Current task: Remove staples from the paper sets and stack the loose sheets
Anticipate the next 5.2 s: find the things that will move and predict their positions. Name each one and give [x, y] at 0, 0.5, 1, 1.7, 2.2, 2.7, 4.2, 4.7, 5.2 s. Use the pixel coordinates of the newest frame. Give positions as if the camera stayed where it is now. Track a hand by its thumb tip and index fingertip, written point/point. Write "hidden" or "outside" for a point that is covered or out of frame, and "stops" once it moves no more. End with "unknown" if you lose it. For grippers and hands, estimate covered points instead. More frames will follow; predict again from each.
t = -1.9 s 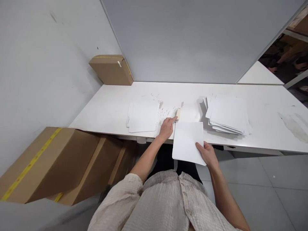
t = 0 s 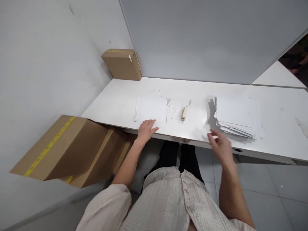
white sheet with punched holes: [151, 111] [151, 110] [175, 143] [179, 146] [179, 145] [178, 146] hidden hidden hidden
printed paper sheet: hidden hidden [151, 114] [151, 114] [149, 113] [157, 110] [194, 122] [193, 124] [191, 143]
left hand: [158, 128]/[156, 121] [150, 121]/[152, 122] [174, 153]/[174, 152] [150, 131]/[152, 127] [147, 126]/[149, 128] [149, 127]/[150, 125] [174, 120]/[175, 117] [176, 119]/[177, 118] [175, 127]/[176, 130]
right hand: [208, 134]/[209, 131] [184, 144]/[183, 141] [183, 145]/[179, 144] [188, 149]/[184, 147] [187, 148]/[184, 146] [187, 148]/[184, 144] [201, 127]/[200, 125] [200, 127]/[199, 124] [200, 144]/[198, 141]

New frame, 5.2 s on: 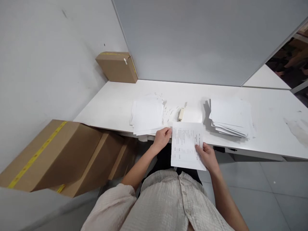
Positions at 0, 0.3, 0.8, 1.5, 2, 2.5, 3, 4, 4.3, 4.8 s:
printed paper sheet: [188, 145] [189, 143] [189, 141] [196, 148] [225, 114] stops
white sheet with punched holes: [147, 116] [147, 116] [147, 116] [147, 116] [147, 116] [147, 116] [153, 117] [172, 147] [169, 158] hidden
white paper sheet: hidden hidden hidden hidden hidden hidden [140, 113] [147, 116] [170, 134] [174, 145]
left hand: [171, 130]/[173, 133] [173, 123]/[178, 116] [172, 123]/[180, 117] [171, 123]/[179, 115] [165, 134]/[168, 130] [152, 129]/[153, 127] [153, 134]/[155, 132] [137, 130]/[139, 126] [153, 152]/[159, 148] [158, 158]/[163, 154]
right hand: [197, 146]/[194, 143] [197, 144]/[196, 142] [197, 141]/[196, 140] [207, 149]/[205, 145] [253, 113]/[255, 111] [186, 141]/[185, 138] [180, 141]/[175, 141] [182, 149]/[178, 146] [181, 148]/[177, 145] [182, 147]/[179, 144]

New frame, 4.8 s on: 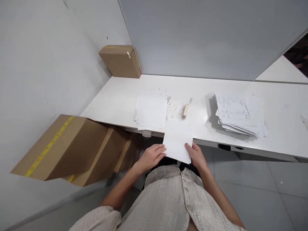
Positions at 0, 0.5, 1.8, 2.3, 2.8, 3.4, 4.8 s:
white paper sheet: [178, 141] [183, 132] [187, 145] [194, 140] [194, 136] [201, 143] [236, 111]
left hand: [162, 153]/[166, 150] [166, 124]/[168, 122] [178, 125]/[176, 127] [178, 118]/[180, 113] [177, 119]/[185, 114] [177, 118]/[181, 109] [153, 127]/[154, 125]
right hand: [186, 143]/[183, 140] [192, 141]/[190, 139] [197, 147]/[195, 143] [202, 141]/[200, 139] [202, 138]/[201, 137] [213, 147]/[210, 142] [179, 137]/[176, 135]

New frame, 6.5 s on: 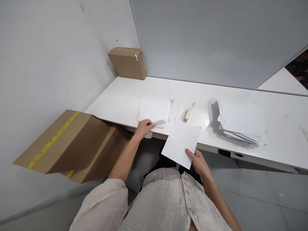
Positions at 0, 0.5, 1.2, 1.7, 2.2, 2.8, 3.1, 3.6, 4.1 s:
white paper sheet: [181, 144] [184, 152] hidden hidden hidden hidden hidden hidden hidden
white paper sheet: [155, 113] [175, 127] [184, 144] [195, 125] [193, 126] [194, 122] [194, 123] [193, 147] [194, 141]
left hand: [155, 124]/[152, 127] [169, 145]/[173, 144] [172, 139]/[172, 141] [178, 119]/[180, 117] [178, 119]/[179, 121] [178, 119]/[178, 123] [178, 121]/[176, 127] [177, 128]/[178, 128] [179, 122]/[187, 117]
right hand: [187, 149]/[183, 147] [193, 146]/[187, 145] [192, 151]/[190, 149] [202, 128]/[203, 122] [199, 127]/[199, 124] [199, 128]/[198, 124] [201, 132]/[199, 127] [200, 148]/[199, 145] [202, 143]/[201, 140]

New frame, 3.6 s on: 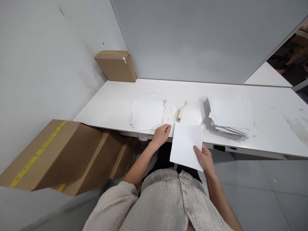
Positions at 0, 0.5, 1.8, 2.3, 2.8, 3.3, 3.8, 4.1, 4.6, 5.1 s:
white paper sheet: [187, 146] [188, 140] [240, 108] [227, 112] stops
white paper sheet: [147, 114] [147, 114] [147, 114] [147, 114] [147, 114] [151, 113] [162, 122] [173, 142] [178, 145] hidden
white paper sheet: hidden hidden hidden hidden hidden hidden [146, 114] [146, 114] [154, 113] [179, 143]
left hand: [170, 128]/[172, 128] [173, 122]/[180, 116] [172, 123]/[178, 115] [166, 128]/[162, 118] [154, 132]/[156, 130] [153, 126]/[150, 128] [161, 140]/[164, 140] [161, 138]/[161, 135] [156, 129]/[158, 127] [166, 146]/[163, 147]
right hand: [194, 146]/[193, 144] [195, 141]/[195, 138] [249, 114]/[249, 114] [227, 126]/[229, 122] [179, 141]/[177, 138] [177, 142]/[174, 140] [178, 137]/[170, 138] [179, 144]/[176, 144] [184, 146]/[181, 146] [182, 146]/[180, 143]

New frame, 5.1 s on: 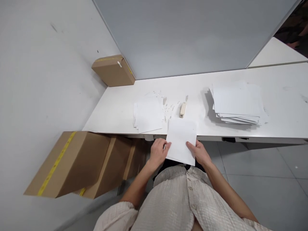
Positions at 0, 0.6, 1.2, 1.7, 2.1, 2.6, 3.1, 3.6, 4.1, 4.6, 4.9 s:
white paper sheet: [181, 141] [185, 117] [180, 122] [177, 122] [177, 123] [181, 127] [185, 135] [194, 140] [192, 136] stops
left hand: [171, 144]/[169, 146] [168, 116]/[169, 115] [168, 115]/[170, 114] [166, 115]/[168, 116] [165, 115]/[167, 118] [167, 117]/[169, 121] [172, 120]/[173, 126] [181, 126]/[178, 131] [178, 119]/[178, 113] [175, 121]/[181, 113] [175, 121]/[180, 113]
right hand: [187, 142]/[185, 139] [196, 120]/[197, 116] [194, 116]/[194, 111] [194, 115]/[192, 113] [194, 116]/[195, 117] [195, 117]/[196, 119] [197, 128]/[195, 127] [200, 137]/[200, 135] [199, 133]/[199, 132] stops

